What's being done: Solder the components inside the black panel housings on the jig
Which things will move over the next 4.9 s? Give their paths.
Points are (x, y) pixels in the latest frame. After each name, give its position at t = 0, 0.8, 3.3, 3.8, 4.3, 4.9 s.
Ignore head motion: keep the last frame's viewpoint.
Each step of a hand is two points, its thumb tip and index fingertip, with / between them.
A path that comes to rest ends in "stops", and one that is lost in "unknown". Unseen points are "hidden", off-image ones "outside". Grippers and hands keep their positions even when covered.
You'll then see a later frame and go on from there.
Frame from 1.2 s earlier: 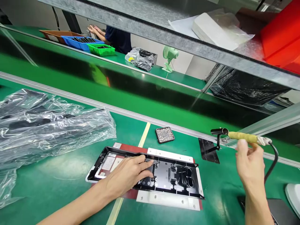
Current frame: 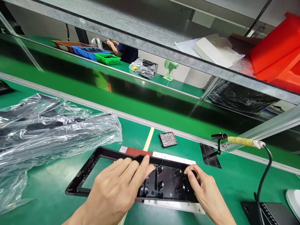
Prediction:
black panel housing: (138, 178) (145, 178) hidden (183, 115) (179, 108) (186, 113)
black panel housing: hidden hidden hidden (66, 132) (66, 132) outside
clear plastic bag: (63, 139) (63, 139) (181, 115) (185, 116) stops
clear plastic bag: hidden hidden hidden (69, 130) (69, 130) outside
left hand: (148, 170)/(152, 159) (154, 172)/(144, 177) (180, 109)/(176, 109) (133, 137)/(135, 135) (56, 191)/(65, 171) (51, 139)/(69, 132)
right hand: (187, 170)/(186, 176) (196, 177)/(193, 177) unknown

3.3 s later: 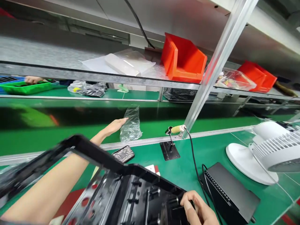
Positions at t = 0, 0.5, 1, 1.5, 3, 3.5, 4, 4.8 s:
black panel housing: hidden (125, 125) (130, 118) (139, 120) stops
black panel housing: hidden outside outside hidden hidden outside (111, 192) (116, 199)
left hand: (129, 119)/(129, 120) (60, 178)/(70, 172) outside outside unknown

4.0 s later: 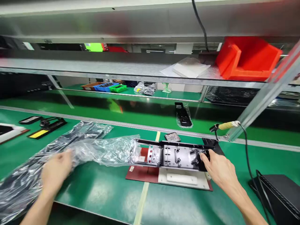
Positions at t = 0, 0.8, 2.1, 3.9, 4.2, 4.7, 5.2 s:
soldering iron with yellow handle: (225, 126) (225, 126) (225, 126) (223, 139) (203, 148) (195, 150) (194, 152)
black panel housing: (169, 155) (169, 161) (170, 161) (164, 161) stops
clear plastic bag: (129, 177) (106, 143) (107, 145) stops
right hand: (203, 152)/(208, 160) (196, 156)/(200, 164) (205, 158)/(204, 164) (231, 133)/(227, 134) (206, 137)/(203, 145) (196, 141)/(195, 148) (194, 143)/(195, 151)

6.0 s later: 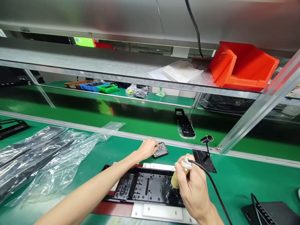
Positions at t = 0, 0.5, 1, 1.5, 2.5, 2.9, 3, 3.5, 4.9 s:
left hand: (158, 147)/(155, 150) (159, 150)/(159, 153) (169, 178)/(169, 182) (168, 178)/(171, 180) (159, 149)/(155, 152) (154, 151)/(155, 154) (151, 159)/(153, 161) (149, 189)/(152, 194) (159, 149)/(155, 151)
right hand: (177, 165)/(179, 175) (180, 166)/(179, 174) (182, 169)/(180, 173) (181, 169)/(178, 175) stops

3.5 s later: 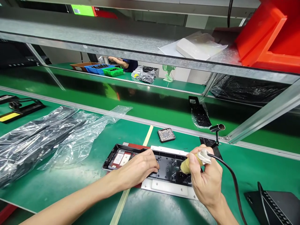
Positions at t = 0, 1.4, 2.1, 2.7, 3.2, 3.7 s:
left hand: (158, 168)/(159, 173) (166, 134)/(162, 135) (158, 149)/(158, 152) (161, 160)/(162, 162) (156, 161)/(162, 160) (153, 160)/(160, 157)

